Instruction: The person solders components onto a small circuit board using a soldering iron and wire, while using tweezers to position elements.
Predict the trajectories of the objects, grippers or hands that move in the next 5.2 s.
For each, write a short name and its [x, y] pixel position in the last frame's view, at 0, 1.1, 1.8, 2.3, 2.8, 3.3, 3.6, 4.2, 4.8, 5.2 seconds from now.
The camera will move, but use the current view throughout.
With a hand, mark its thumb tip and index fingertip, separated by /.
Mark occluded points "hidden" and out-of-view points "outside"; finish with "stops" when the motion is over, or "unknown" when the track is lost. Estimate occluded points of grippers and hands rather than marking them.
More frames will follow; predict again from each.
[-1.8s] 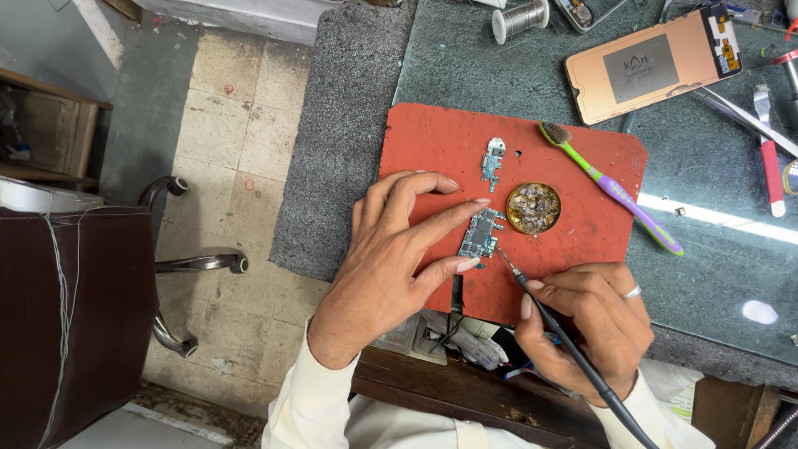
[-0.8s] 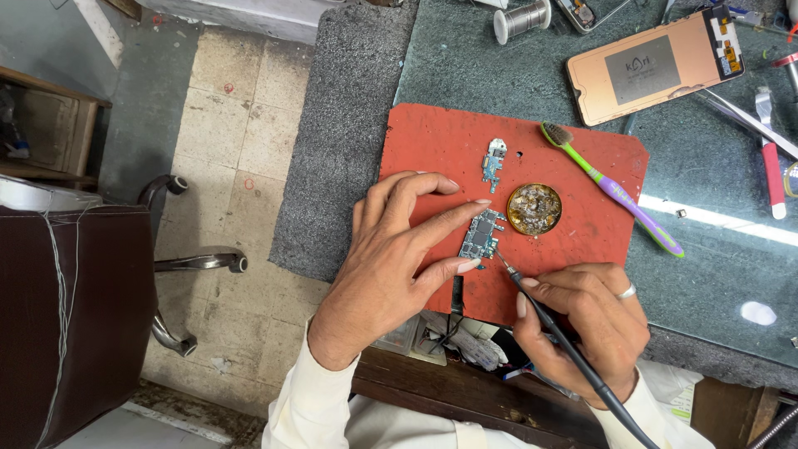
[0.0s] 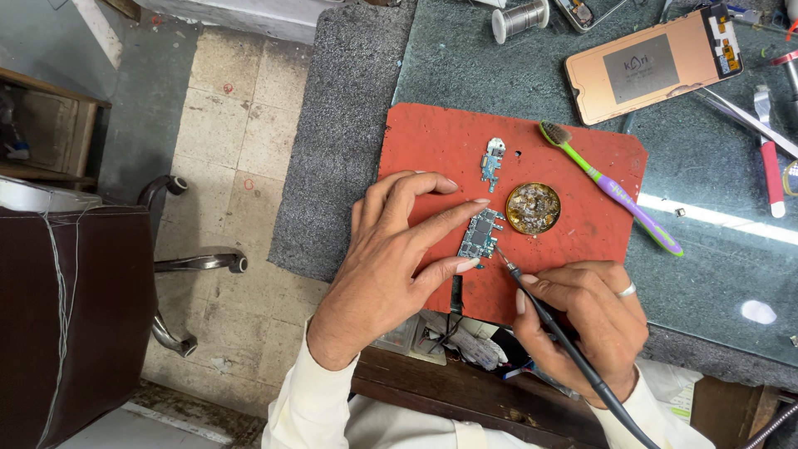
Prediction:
black soldering iron: [565, 342] [566, 339] [580, 334] [582, 333] [580, 336] [567, 320] stops
larger phone circuit board: [480, 234] [480, 235] [477, 245] [483, 252] [485, 256] [478, 250] stops
left hand: [471, 272]/[484, 208] [470, 271]/[482, 209] [503, 285]/[450, 219] [468, 266]/[470, 219] [469, 275]/[457, 237] [465, 271]/[455, 238] [463, 267]/[452, 233] stops
right hand: [525, 292]/[533, 282] [531, 292]/[541, 284] [549, 288]/[564, 283] [545, 285]/[557, 271] [537, 287]/[547, 272] [524, 282]/[534, 272] [519, 273]/[530, 264] [514, 278]/[524, 269] stops

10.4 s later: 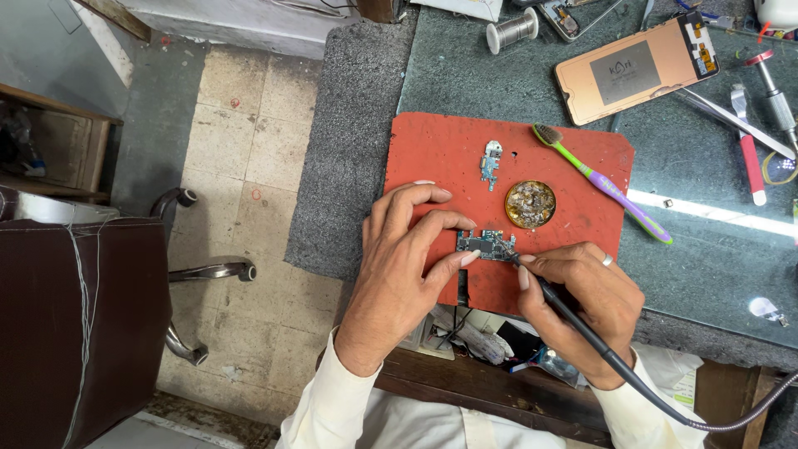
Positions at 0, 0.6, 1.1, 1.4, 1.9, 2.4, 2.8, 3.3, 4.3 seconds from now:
black soldering iron: [567, 313] [564, 312] [565, 314] [563, 314] [561, 313] [575, 297] [572, 293] [563, 313] [563, 311]
right hand: [523, 272]/[533, 269] [521, 272]/[529, 267] [523, 273]/[532, 269] [522, 274]/[530, 270] [521, 274]/[528, 269] [541, 252]/[552, 247] [536, 251]/[549, 242] [522, 274]/[533, 265] [519, 271]/[528, 263]

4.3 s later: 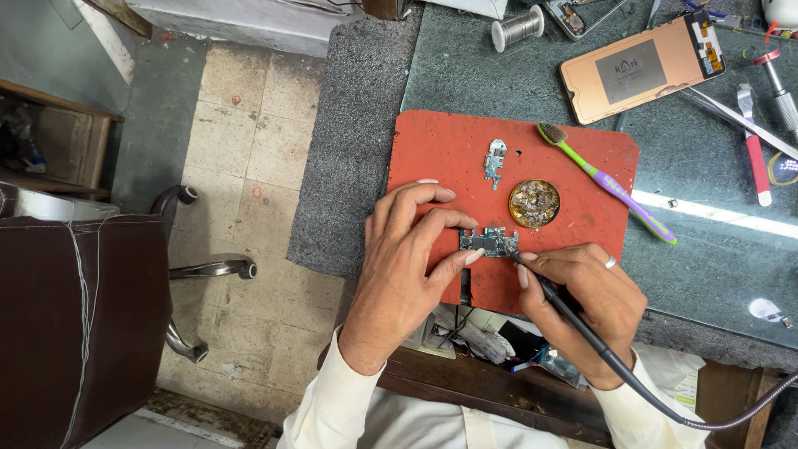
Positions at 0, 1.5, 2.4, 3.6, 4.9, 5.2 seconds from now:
black soldering iron: [566, 312] [566, 312] [570, 314] [571, 315] [581, 299] [589, 298]
right hand: [523, 271]/[531, 264] [526, 272]/[534, 265] [528, 271]/[535, 266] [532, 272]/[538, 265] [551, 260]/[564, 255] [560, 259]/[574, 259]

